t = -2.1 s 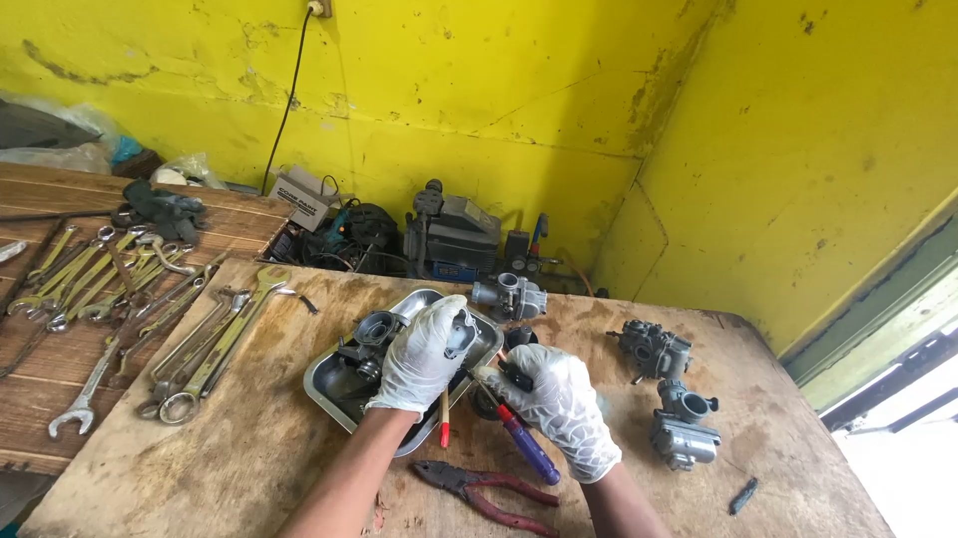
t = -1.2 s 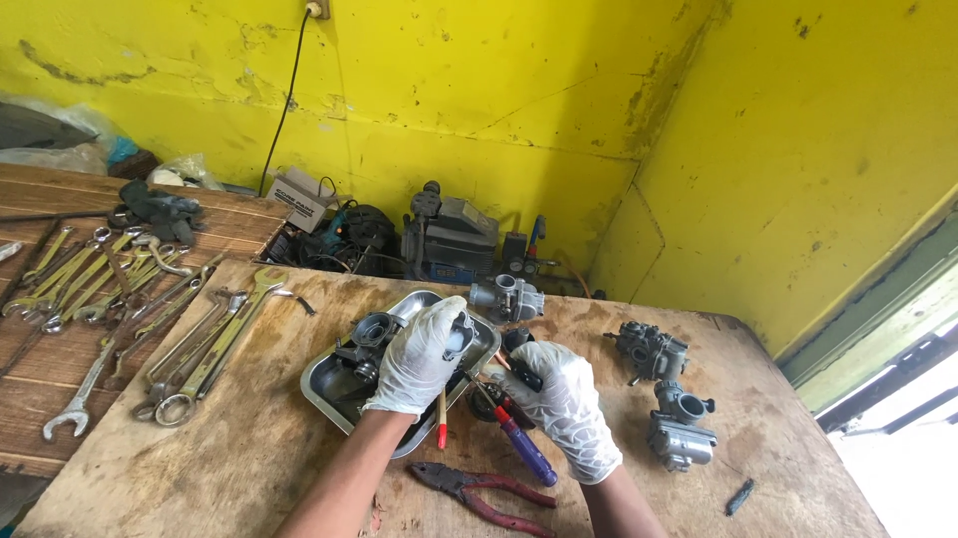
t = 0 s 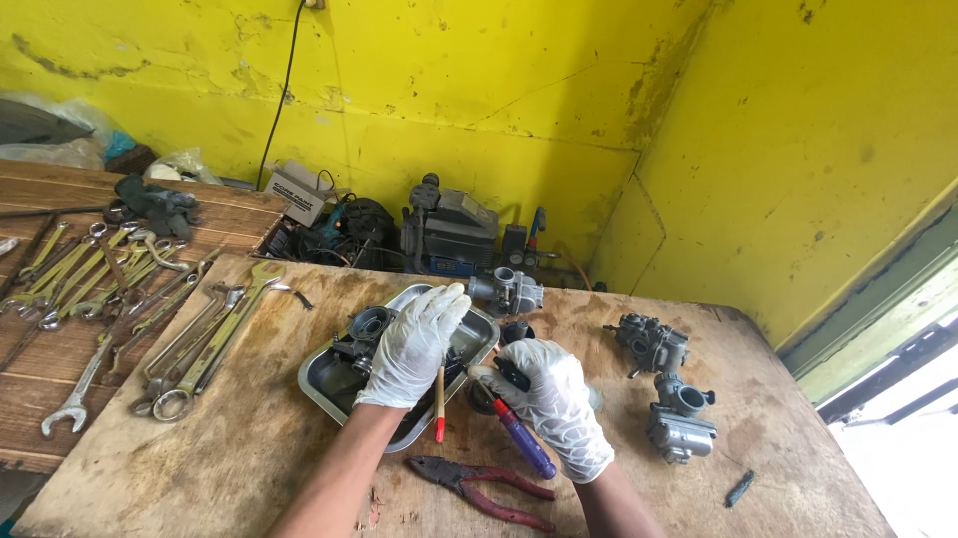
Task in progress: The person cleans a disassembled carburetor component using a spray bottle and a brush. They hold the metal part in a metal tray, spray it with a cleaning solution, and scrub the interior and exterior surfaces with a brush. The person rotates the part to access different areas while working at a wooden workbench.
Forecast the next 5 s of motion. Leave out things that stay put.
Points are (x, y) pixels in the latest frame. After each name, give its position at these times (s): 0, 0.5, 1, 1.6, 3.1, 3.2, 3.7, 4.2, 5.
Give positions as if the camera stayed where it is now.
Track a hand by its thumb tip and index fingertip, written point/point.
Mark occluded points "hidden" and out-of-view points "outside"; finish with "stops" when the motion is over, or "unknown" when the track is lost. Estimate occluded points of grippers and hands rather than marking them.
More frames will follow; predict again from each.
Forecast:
clear spray bottle with black nozzle: (545, 387) (545, 386) (546, 391) (544, 390) (546, 392) (544, 391) (573, 378) (540, 388) (530, 388)
left hand: (441, 320)/(468, 298) (444, 318)/(469, 301) (440, 320)/(469, 301) (438, 320)/(469, 302) (438, 319)/(470, 303) (437, 319)/(469, 301) (449, 337)/(467, 300) (456, 336)/(464, 292) (429, 323)/(461, 292)
right hand: (475, 370)/(513, 383) (471, 373)/(491, 369) (470, 372)/(523, 387) (469, 376)/(524, 391) (468, 375)/(507, 385) (466, 376)/(506, 387) (535, 336)/(552, 310) (506, 375)/(499, 355) (485, 372)/(479, 352)

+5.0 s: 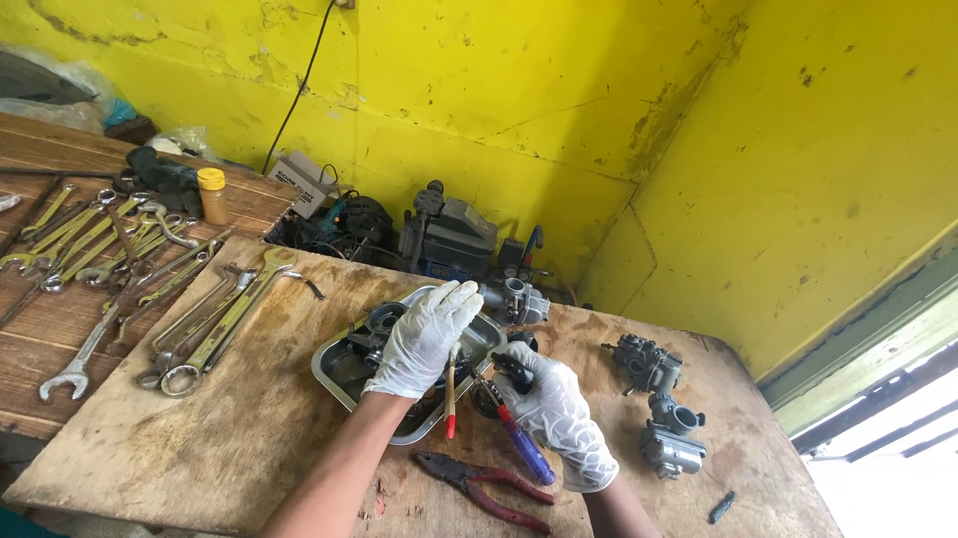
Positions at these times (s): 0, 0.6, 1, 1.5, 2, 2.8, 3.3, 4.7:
small gray metal carburetor bowl: (470, 332) hidden hidden hidden (471, 328) (475, 325) (467, 328) (461, 312)
clear spray bottle with black nozzle: (539, 395) (566, 392) (593, 382) (600, 381) (602, 371) stops
left hand: (442, 324)/(479, 297) (456, 328)/(472, 308) (463, 324)/(475, 310) (460, 337)/(475, 303) (478, 314)/(478, 290) (471, 319)/(481, 291) (452, 309)/(457, 280) (472, 338)/(465, 283)
right hand: (498, 375)/(494, 355) (549, 348)/(557, 327) (582, 338)/(625, 316) (610, 346)/(693, 314) (474, 322)/(483, 291) (466, 328)/(461, 306) (443, 353)/(453, 314) (470, 314)/(478, 294)

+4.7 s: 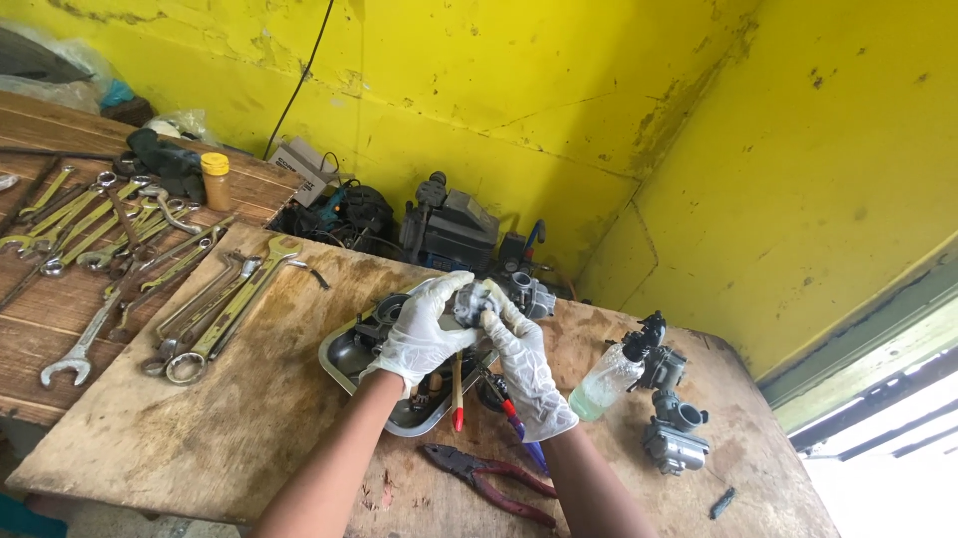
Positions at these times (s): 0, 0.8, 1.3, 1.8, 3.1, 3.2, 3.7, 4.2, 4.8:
small gray metal carburetor bowl: (470, 305) (468, 313) (468, 316) (470, 325) stops
clear spray bottle with black nozzle: (611, 375) (611, 375) (597, 369) (562, 369) (566, 375) (566, 377) (565, 378) (564, 374) (602, 393)
left hand: (480, 331)/(475, 275) (457, 325)/(475, 280) (466, 334)/(477, 286) (461, 335)/(479, 295) stops
right hand: (479, 307)/(487, 287) (547, 364)/(545, 362) (600, 316)/(609, 296) (520, 347)/(520, 337) (531, 350)/(533, 365) (523, 349)/(521, 365) (523, 348)/(531, 374) (519, 347)/(523, 357) (560, 366)/(580, 333)

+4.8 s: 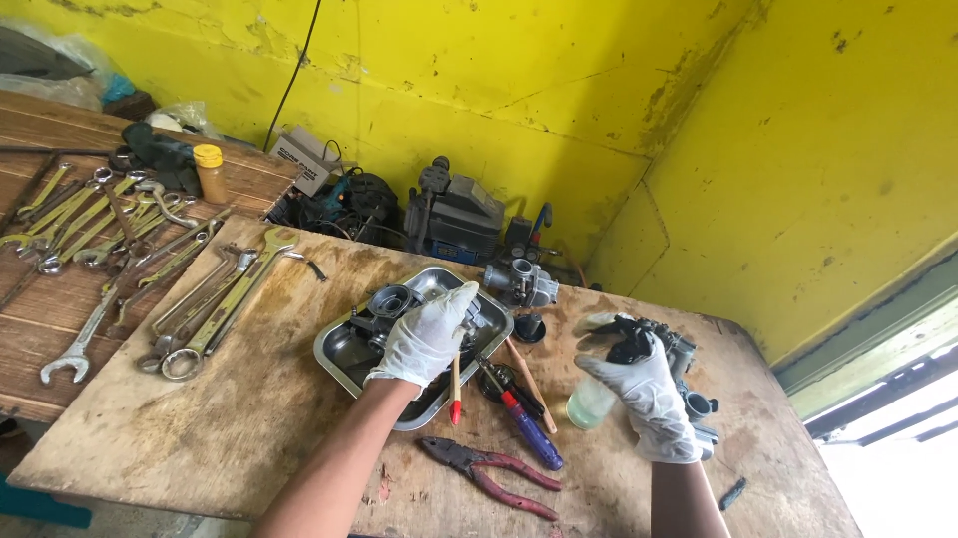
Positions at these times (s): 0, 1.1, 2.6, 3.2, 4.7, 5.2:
clear spray bottle with black nozzle: (603, 384) (573, 396) (565, 398) (567, 399) (562, 401) (573, 401)
left hand: (460, 331)/(475, 290) (457, 324)/(474, 276) (448, 324)/(470, 280) (455, 325)/(467, 279) (462, 324)/(454, 280) (464, 325)/(456, 281)
right hand: (560, 357)/(580, 322) (543, 371)/(536, 370) (531, 370)/(523, 366) (536, 371)/(528, 367) (525, 380)/(520, 378) (551, 379)/(526, 359)

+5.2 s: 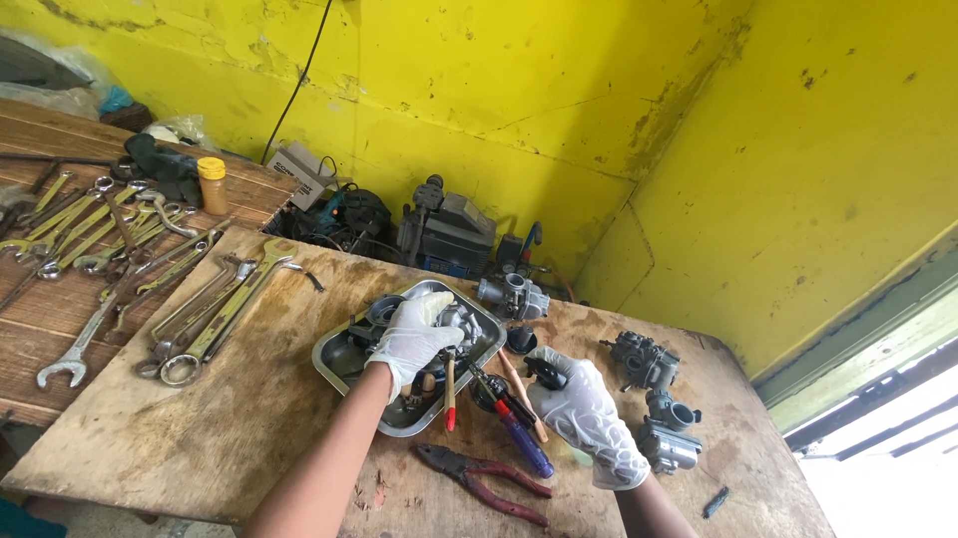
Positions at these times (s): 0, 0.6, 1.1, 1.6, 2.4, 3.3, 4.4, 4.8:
left hand: (460, 336)/(452, 294) (461, 336)/(453, 294) (458, 337)/(453, 295) (462, 340)/(457, 294) (458, 346)/(476, 300) (457, 345)/(477, 302) (463, 350)/(484, 309) (463, 353)/(484, 311)
right hand: (543, 388)/(520, 368) (537, 387)/(513, 372) (530, 374)/(529, 389) (538, 381)/(518, 370) (555, 387)/(530, 372) (542, 383)/(540, 378) (559, 393)/(534, 380) (527, 389)/(525, 385)

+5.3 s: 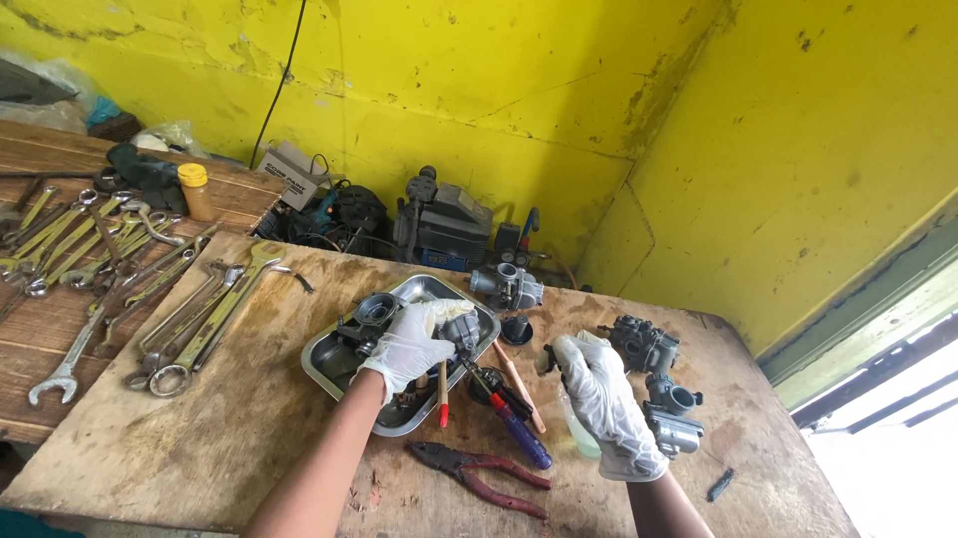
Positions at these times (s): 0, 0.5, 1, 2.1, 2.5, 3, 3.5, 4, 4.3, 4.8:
clear spray bottle with black nozzle: (578, 409) (573, 408) (577, 410) (558, 398) (558, 401) (561, 403) (560, 402) (552, 402) (546, 400) (532, 391)
right hand: (560, 338)/(546, 378) (545, 340)/(531, 375) (563, 337)/(552, 384) (520, 336)/(521, 376) (523, 344)/(524, 385) (532, 353)/(542, 387) (528, 352)/(540, 388) (520, 347)/(541, 384) (506, 347)/(517, 370) (490, 320)/(499, 354)

